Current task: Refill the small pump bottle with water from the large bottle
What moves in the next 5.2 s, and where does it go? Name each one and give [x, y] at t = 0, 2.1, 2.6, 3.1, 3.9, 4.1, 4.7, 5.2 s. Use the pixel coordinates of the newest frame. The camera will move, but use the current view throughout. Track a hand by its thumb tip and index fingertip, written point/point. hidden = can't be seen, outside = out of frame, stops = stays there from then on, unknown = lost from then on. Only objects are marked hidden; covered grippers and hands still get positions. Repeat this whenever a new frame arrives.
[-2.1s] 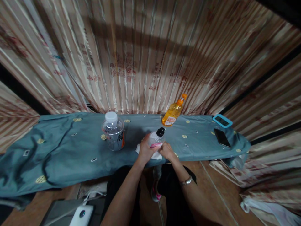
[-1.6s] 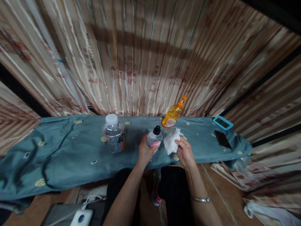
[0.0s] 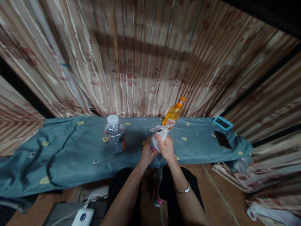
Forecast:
small clear bottle with black cap and pink label: [155, 142] [143, 133] [154, 135] [156, 137] [158, 138] [157, 137] [149, 134] [152, 138]
white tissue: [159, 135] [157, 143] [157, 132] [162, 135] [167, 136] [165, 143] [158, 134] [158, 146]
left hand: [159, 149]/[155, 137] [148, 141]/[139, 132] [155, 146]/[149, 133] [152, 148]/[149, 134] [160, 147]/[154, 133] [161, 146]/[154, 134] [153, 143]/[146, 132] [152, 146]/[146, 134]
right hand: [155, 133]/[157, 132] [153, 139]/[153, 137] [152, 131]/[154, 127] [157, 131]/[156, 131] [163, 134]/[161, 133] [159, 136]/[158, 136] [155, 135]/[155, 133] [154, 138]/[153, 138]

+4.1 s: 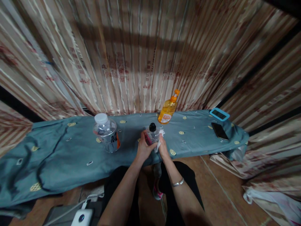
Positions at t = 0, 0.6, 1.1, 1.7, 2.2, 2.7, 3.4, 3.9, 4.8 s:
small clear bottle with black cap and pink label: [151, 134] [143, 132] [147, 136] [145, 134] [147, 134] [153, 132] [168, 123] [168, 120] [168, 120]
white tissue: [159, 139] [151, 131] [153, 143] [152, 139] [159, 147] stops
left hand: [156, 143]/[148, 131] [148, 140]/[140, 129] [147, 143]/[141, 132] [146, 144]/[141, 133] [148, 143]/[143, 135] [151, 144]/[145, 134] [150, 143]/[145, 133] [148, 143]/[144, 134] [138, 145]/[136, 139]
right hand: [154, 133]/[153, 133] [150, 132]/[150, 129] [149, 135]/[149, 135] [145, 142]/[148, 137] [145, 140]/[151, 132] [149, 130]/[152, 129] [167, 120]/[167, 119] [166, 129]/[167, 127] [162, 136]/[164, 133]

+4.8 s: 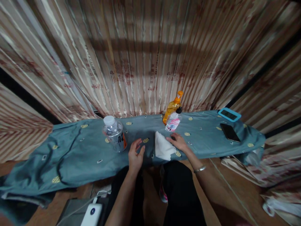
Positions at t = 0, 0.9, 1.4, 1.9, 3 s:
white tissue: [163, 147] [146, 121] [145, 146] [140, 139] [135, 143]
large clear water bottle with white cap: [115, 134] [139, 126] [138, 128] [130, 131] [127, 130]
left hand: [143, 145]/[141, 140] [143, 134]/[132, 125] [145, 135]/[132, 125] [135, 138]/[123, 127] [133, 136]/[118, 127]
right hand: [167, 137]/[169, 134] [142, 119]/[142, 117] [141, 128]/[139, 129] [134, 124]/[132, 126] [130, 124]/[130, 125]

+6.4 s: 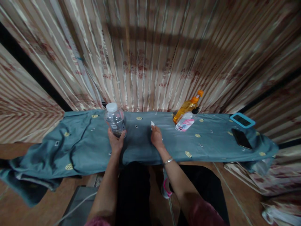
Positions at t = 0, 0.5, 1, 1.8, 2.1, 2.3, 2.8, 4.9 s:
white tissue: [153, 126] [136, 144] [174, 143] [180, 134] [148, 126] [131, 136] [148, 139] [148, 139]
right hand: [147, 131]/[149, 126] [137, 155]/[136, 147] [167, 151]/[171, 144] [172, 139]/[176, 134] [141, 133]/[143, 128] [127, 147]/[129, 140] [150, 136]/[152, 130] unknown

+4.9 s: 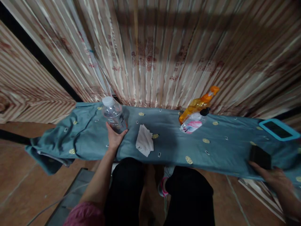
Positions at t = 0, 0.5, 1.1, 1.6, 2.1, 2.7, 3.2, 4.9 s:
smartphone: hidden [226, 189] [159, 130] [163, 127] [161, 129] [163, 130] [166, 130] [173, 134]

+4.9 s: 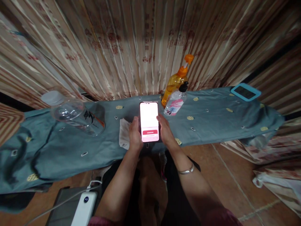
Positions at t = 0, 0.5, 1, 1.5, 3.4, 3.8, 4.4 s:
left hand: [136, 115]/[144, 116] [142, 117]/[145, 120] [143, 118]/[146, 120] [143, 118]/[146, 121] [139, 117]/[141, 119] [136, 116]/[140, 119] [136, 116]/[139, 119]
right hand: [153, 114]/[150, 115] [156, 112]/[152, 114] [157, 111]/[153, 113] [157, 112]/[154, 114] [154, 118]/[150, 119] [151, 121]/[149, 121] [150, 121]/[147, 122]

